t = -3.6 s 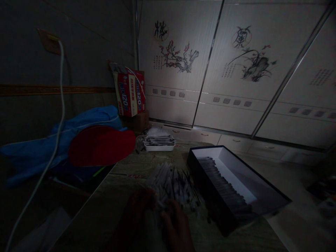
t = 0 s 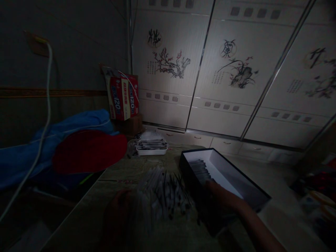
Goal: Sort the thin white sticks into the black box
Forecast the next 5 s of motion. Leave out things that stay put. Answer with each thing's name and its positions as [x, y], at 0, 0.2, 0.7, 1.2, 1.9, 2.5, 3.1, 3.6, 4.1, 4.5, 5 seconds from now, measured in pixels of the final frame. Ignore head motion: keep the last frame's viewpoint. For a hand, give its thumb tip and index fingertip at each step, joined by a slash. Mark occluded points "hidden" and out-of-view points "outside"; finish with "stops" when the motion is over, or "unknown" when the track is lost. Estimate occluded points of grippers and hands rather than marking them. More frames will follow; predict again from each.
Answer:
thin stick in clear wrapper: hidden [203, 184] [207, 173] [149, 211] [142, 208] [147, 215] [144, 230] [163, 201] [166, 200] [169, 197] [169, 197]
left hand: [129, 193]/[131, 192] [128, 194]/[130, 193] [137, 198]/[139, 194] [139, 195]/[145, 196] [136, 194]/[137, 202] [140, 195]/[142, 201] [124, 192]/[124, 193] [137, 195]/[142, 195] [138, 190]/[141, 181] [139, 177]/[138, 169] [151, 185]/[152, 176]
right hand: [210, 200]/[200, 195] [210, 201]/[200, 197] [216, 175]/[219, 171] [151, 212]/[154, 216] unknown

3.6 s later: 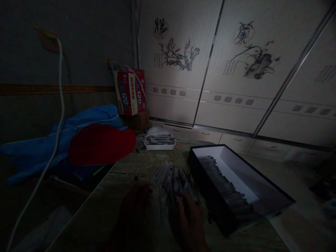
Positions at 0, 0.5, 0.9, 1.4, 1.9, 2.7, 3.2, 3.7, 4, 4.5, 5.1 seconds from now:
thin stick in clear wrapper: [172, 196] [175, 195] [178, 192] [178, 192] [183, 189] [180, 190] [180, 191] [179, 192] [179, 192] [173, 192] [162, 204]
left hand: [146, 188]/[151, 189] [147, 183]/[149, 175] [148, 170]/[146, 162] [160, 179]/[160, 170] [164, 176]/[165, 168] [150, 176]/[153, 168] [146, 176]/[147, 173] [145, 197]/[144, 196] [142, 184]/[142, 184] [157, 195]/[159, 194] [150, 187]/[155, 192]
right hand: [179, 201]/[176, 195] [184, 199]/[182, 197] [187, 195]/[184, 194] [187, 195]/[185, 194] [191, 193]/[189, 191] [190, 193]/[187, 193] [188, 194]/[186, 193] unknown

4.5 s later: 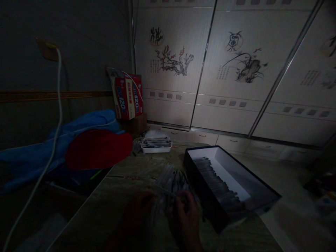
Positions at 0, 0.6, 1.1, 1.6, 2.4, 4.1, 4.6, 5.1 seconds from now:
thin stick in clear wrapper: [168, 193] [158, 205] [157, 205] [157, 203] [157, 202] stops
left hand: [153, 197]/[155, 196] [146, 189]/[151, 194] [146, 188]/[150, 195] [145, 188]/[150, 195] [144, 188]/[149, 194] [146, 188]/[150, 194] [141, 186]/[146, 191] [143, 187]/[148, 192]
right hand: [176, 197]/[176, 198] [163, 210]/[159, 213] [160, 210]/[156, 218] [162, 208]/[160, 216] [164, 209]/[161, 212] [163, 207]/[161, 208] [170, 201]/[169, 203] [165, 205]/[162, 206]

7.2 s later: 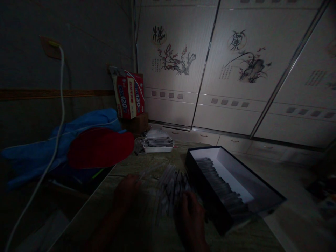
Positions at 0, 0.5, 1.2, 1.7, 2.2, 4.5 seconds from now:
thin stick in clear wrapper: [181, 195] [181, 194] [208, 170] hidden hidden hidden
thin stick in clear wrapper: hidden hidden hidden hidden [212, 181] [157, 215]
left hand: [138, 180]/[139, 178] [128, 182]/[130, 180] [119, 185]/[121, 182] [155, 199]/[158, 196] [149, 202]/[152, 199] [149, 205]/[149, 200]
right hand: [184, 196]/[180, 198] [183, 197]/[179, 198] [213, 175]/[210, 176] [220, 192]/[211, 188] [220, 192]/[212, 189] unknown

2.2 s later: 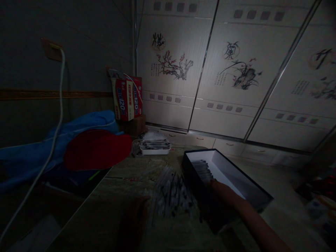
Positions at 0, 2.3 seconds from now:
thin stick in clear wrapper: [207, 183] [154, 216]

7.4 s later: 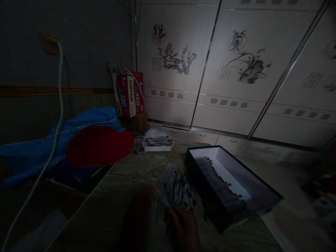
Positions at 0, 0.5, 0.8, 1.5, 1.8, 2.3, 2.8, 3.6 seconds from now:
left hand: [149, 201]/[151, 191] [152, 193]/[155, 200] [153, 194]/[155, 199] stops
right hand: [170, 210]/[166, 219] [169, 208]/[165, 227] [166, 210]/[166, 224] [166, 212]/[164, 213] [170, 210]/[167, 220] unknown

